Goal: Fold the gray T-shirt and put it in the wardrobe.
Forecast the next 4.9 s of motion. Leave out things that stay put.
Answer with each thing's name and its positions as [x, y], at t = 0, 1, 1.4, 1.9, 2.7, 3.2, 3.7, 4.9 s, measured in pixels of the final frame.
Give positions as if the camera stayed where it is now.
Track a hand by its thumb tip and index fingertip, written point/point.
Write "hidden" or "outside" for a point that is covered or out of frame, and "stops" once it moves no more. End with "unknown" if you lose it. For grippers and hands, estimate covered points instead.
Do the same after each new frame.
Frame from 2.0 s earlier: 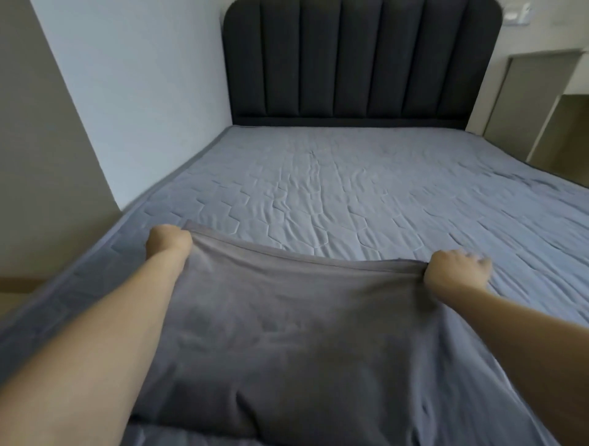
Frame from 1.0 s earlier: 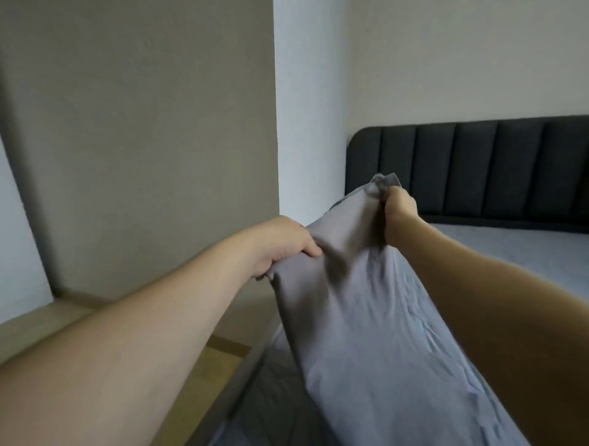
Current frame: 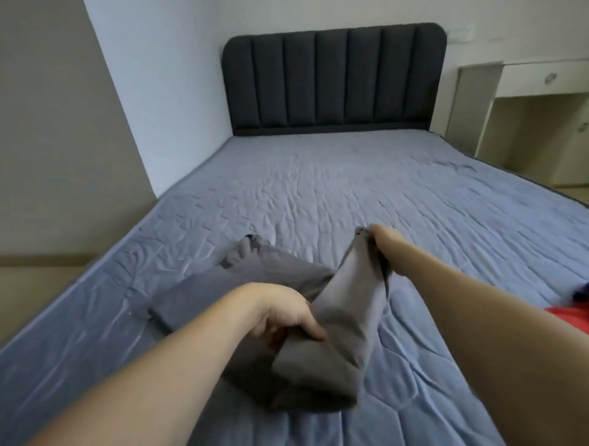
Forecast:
gray T-shirt: [299, 336] [240, 309] [241, 309] outside hidden hidden hidden hidden
left hand: [320, 343]/[321, 343] [197, 268]/[190, 286] [204, 276]/[193, 295] outside unknown
right hand: [369, 231]/[369, 245] [233, 230]/[256, 233] [234, 232]/[249, 237] outside unknown

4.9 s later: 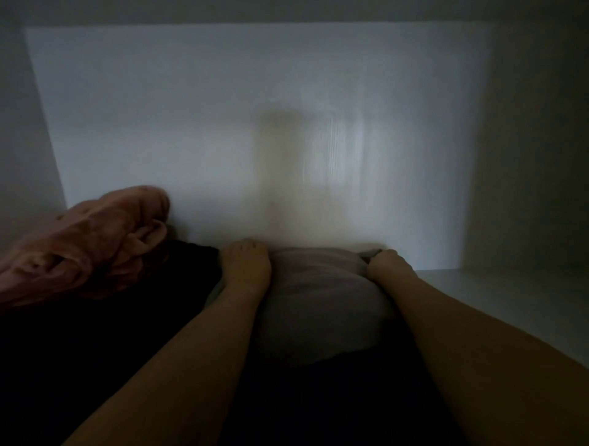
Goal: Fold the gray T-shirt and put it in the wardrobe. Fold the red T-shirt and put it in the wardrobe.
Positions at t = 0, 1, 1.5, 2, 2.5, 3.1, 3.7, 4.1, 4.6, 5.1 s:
left hand: [256, 254]/[255, 251] [495, 289]/[497, 264] unknown
right hand: [368, 263]/[380, 263] outside unknown

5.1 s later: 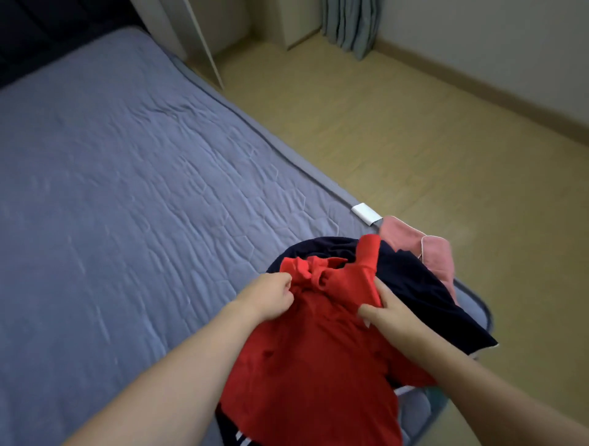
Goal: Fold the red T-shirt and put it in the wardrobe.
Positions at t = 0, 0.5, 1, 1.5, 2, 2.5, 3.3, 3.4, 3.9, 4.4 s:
red polo T-shirt: [318, 359] outside hidden hidden hidden hidden outside outside outside outside
left hand: [285, 292]/[282, 293] [99, 384]/[116, 358] unknown
right hand: [352, 310]/[347, 277] [223, 360]/[224, 358] unknown

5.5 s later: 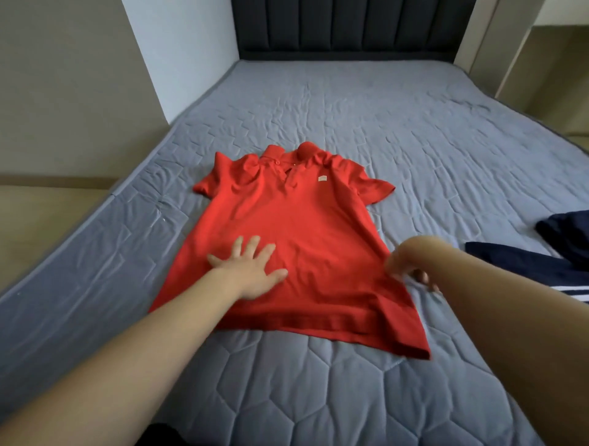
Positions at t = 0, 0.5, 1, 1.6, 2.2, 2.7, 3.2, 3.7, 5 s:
red polo T-shirt: [299, 244] [297, 236] [309, 233] [291, 242] [267, 244] [291, 244] [287, 215] [278, 214] [275, 223]
left hand: [287, 273]/[272, 244] [338, 276]/[320, 277] [348, 310]/[349, 312] [212, 300]/[172, 285] [201, 273]/[177, 252] [269, 217]/[255, 200] [235, 162]/[218, 159] [229, 157]/[213, 146] [185, 173]/[178, 174]
right hand: [397, 275]/[412, 282] [368, 196]/[367, 207] [410, 156]/[417, 159] [264, 334]/[288, 313] [295, 291]/[289, 305] [301, 208]/[315, 194] [305, 174]/[319, 161] [309, 159]/[318, 163] [263, 192]/[267, 178]

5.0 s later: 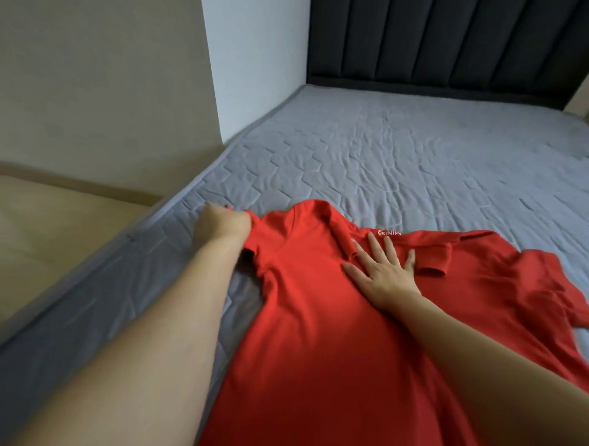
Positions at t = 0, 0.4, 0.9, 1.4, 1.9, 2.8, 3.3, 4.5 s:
red polo T-shirt: [373, 336] [387, 334] [455, 360] [432, 331] [396, 348] outside outside [388, 295]
left hand: [238, 221]/[228, 219] [352, 249]/[342, 226] [515, 290]/[506, 274] outside [440, 308]/[423, 279] outside outside/[296, 419] [312, 232]/[290, 236]
right hand: [346, 264]/[351, 239] [419, 244]/[404, 232] [582, 265]/[579, 274] outside [462, 276]/[465, 251] outside outside [368, 207]/[373, 208]

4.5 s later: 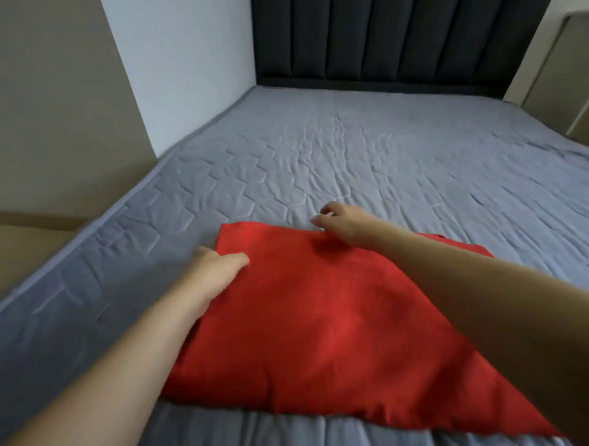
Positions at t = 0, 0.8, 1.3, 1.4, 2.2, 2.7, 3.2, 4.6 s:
red polo T-shirt: [336, 326] outside outside outside [272, 380] hidden hidden hidden
right hand: [311, 222]/[319, 220] outside [585, 376]/[583, 408] [550, 373]/[546, 400] [264, 250]/[286, 259] unknown

